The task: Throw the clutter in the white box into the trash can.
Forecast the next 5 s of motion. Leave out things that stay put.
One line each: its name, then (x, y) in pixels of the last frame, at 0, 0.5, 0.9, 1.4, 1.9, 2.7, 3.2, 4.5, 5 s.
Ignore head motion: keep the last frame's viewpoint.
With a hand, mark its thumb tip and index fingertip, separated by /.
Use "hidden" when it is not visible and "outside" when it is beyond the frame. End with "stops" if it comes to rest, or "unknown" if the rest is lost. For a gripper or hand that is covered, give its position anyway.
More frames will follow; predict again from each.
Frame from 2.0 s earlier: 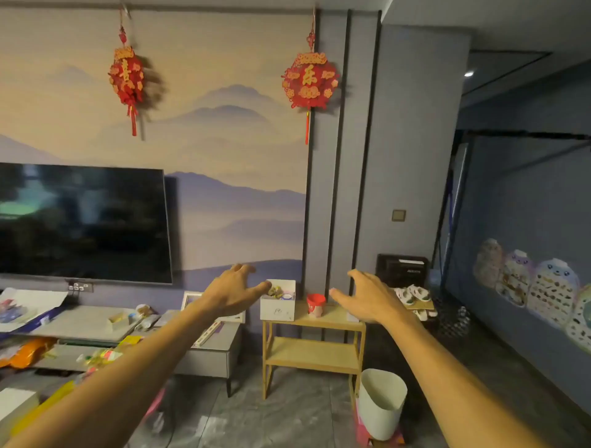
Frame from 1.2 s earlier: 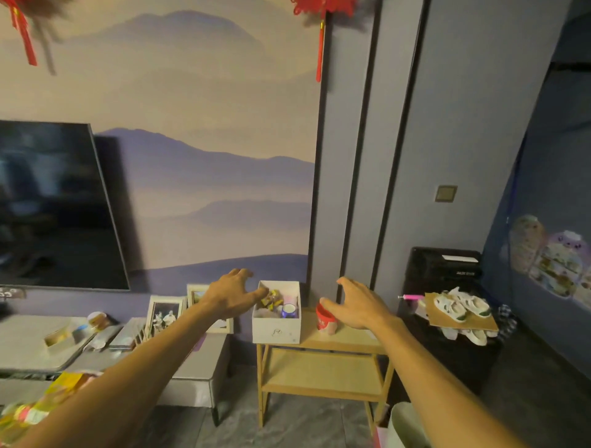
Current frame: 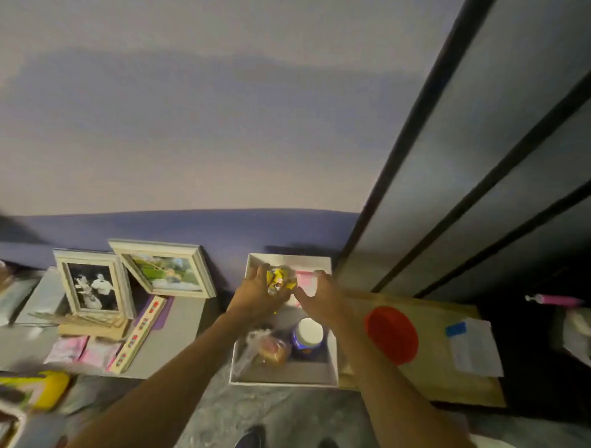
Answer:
yellow snack wrappers: (279, 279) (279, 282) (276, 267) (359, 247) outside outside outside hidden hidden
pink packet: (306, 281) (304, 282) (302, 272) (419, 267) outside outside outside hidden hidden
left hand: (292, 290)/(271, 273) (288, 289)/(272, 264) (282, 281)/(272, 253) (363, 270)/(361, 227) outside outside outside unknown
right hand: (296, 286)/(315, 275) (296, 295)/(304, 278) (292, 285)/(304, 264) (397, 288)/(432, 252) outside outside outside unknown

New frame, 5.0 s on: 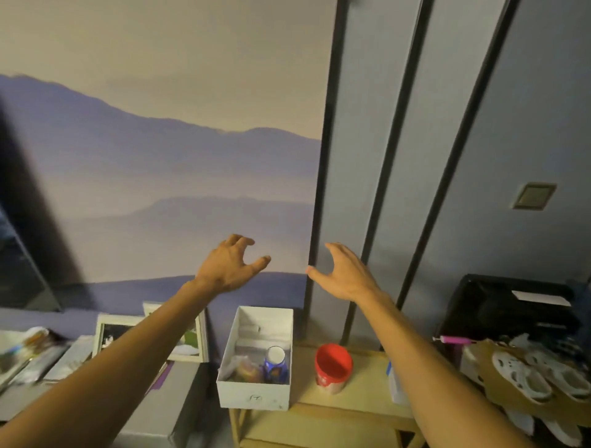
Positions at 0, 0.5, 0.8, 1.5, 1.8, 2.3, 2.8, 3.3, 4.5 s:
clear plastic bag with orange scraps: (244, 369) (244, 369) (244, 369) (251, 337) (253, 287) (263, 254) (395, 322) outside outside
blue paper cup: (275, 363) (275, 363) (275, 361) (275, 336) (286, 289) (318, 258) (462, 362) outside outside
left hand: (271, 255)/(253, 243) (256, 309)/(239, 299) (261, 359)/(250, 339) (259, 333)/(251, 338) (262, 285)/(248, 290) (271, 247)/(265, 241) (389, 325)/(399, 310) outside/(576, 444) outside
right hand: (307, 266)/(329, 240) (273, 308)/(282, 289) (264, 351)/(269, 328) (274, 339)/(275, 322) (285, 291)/(290, 272) (315, 263)/(327, 242) (454, 370)/(487, 349) outside outside

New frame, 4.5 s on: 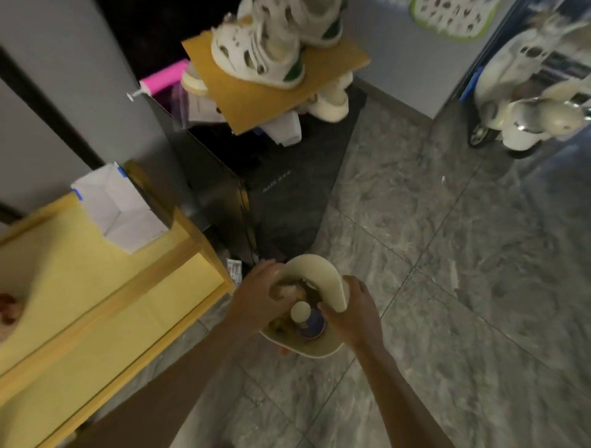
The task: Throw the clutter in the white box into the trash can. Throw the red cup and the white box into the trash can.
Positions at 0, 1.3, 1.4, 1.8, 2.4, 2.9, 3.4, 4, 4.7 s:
red cup: (7, 314) (7, 314) (7, 314) (7, 314) outside outside hidden (334, 148) (285, 297)
small white and blue carton: (118, 208) (118, 208) (118, 208) (118, 208) (105, 196) (40, 131) hidden (512, 174) (320, 308)

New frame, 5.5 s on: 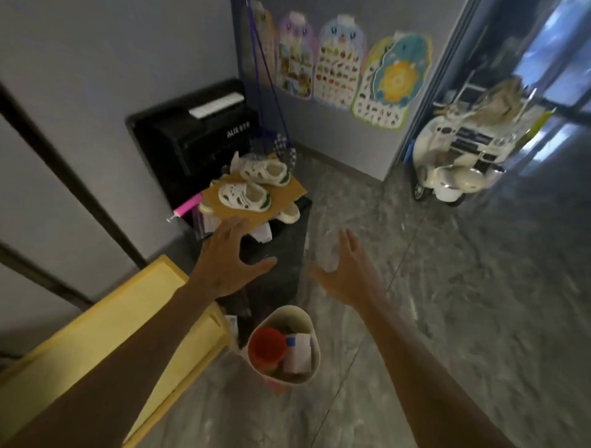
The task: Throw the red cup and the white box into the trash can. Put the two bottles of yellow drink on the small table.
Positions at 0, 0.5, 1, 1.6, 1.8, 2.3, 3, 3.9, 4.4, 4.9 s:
left hand: (276, 257)/(248, 217) (148, 4)/outside outside unknown
right hand: (307, 258)/(344, 225) outside outside unknown

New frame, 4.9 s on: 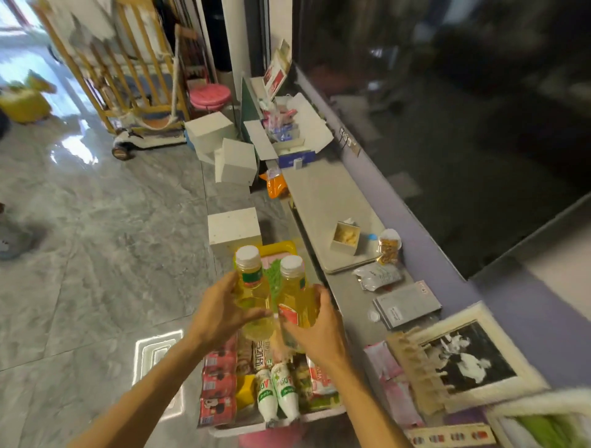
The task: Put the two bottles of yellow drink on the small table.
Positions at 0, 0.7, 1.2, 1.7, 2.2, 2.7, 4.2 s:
yellow drink bottle with green neck label: (253, 294) hidden hidden hidden hidden outside hidden
yellow drink bottle with red label: (295, 303) hidden hidden hidden hidden outside hidden
left hand: (271, 314)/(257, 276) outside unknown

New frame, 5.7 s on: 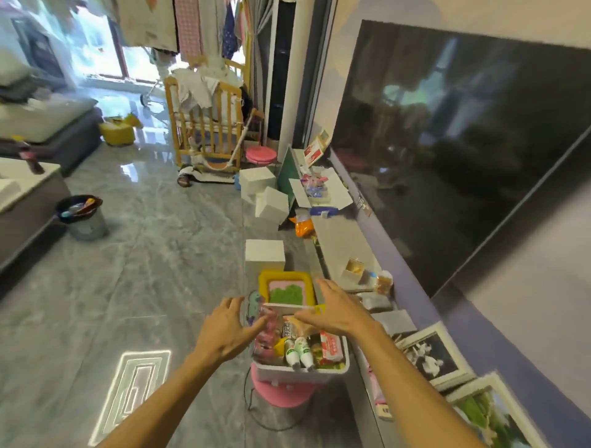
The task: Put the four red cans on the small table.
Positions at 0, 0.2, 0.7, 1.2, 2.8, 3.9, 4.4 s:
pack of four red cans: (266, 336) (266, 336) (265, 327) (260, 327) hidden outside outside
left hand: (271, 316)/(246, 296) (273, 310)/(241, 305) (273, 337)/(245, 344) (266, 345)/(252, 344) outside outside unknown
right hand: (292, 314)/(312, 278) (285, 301)/(295, 273) (266, 323)/(264, 296) (263, 324)/(268, 299) unknown

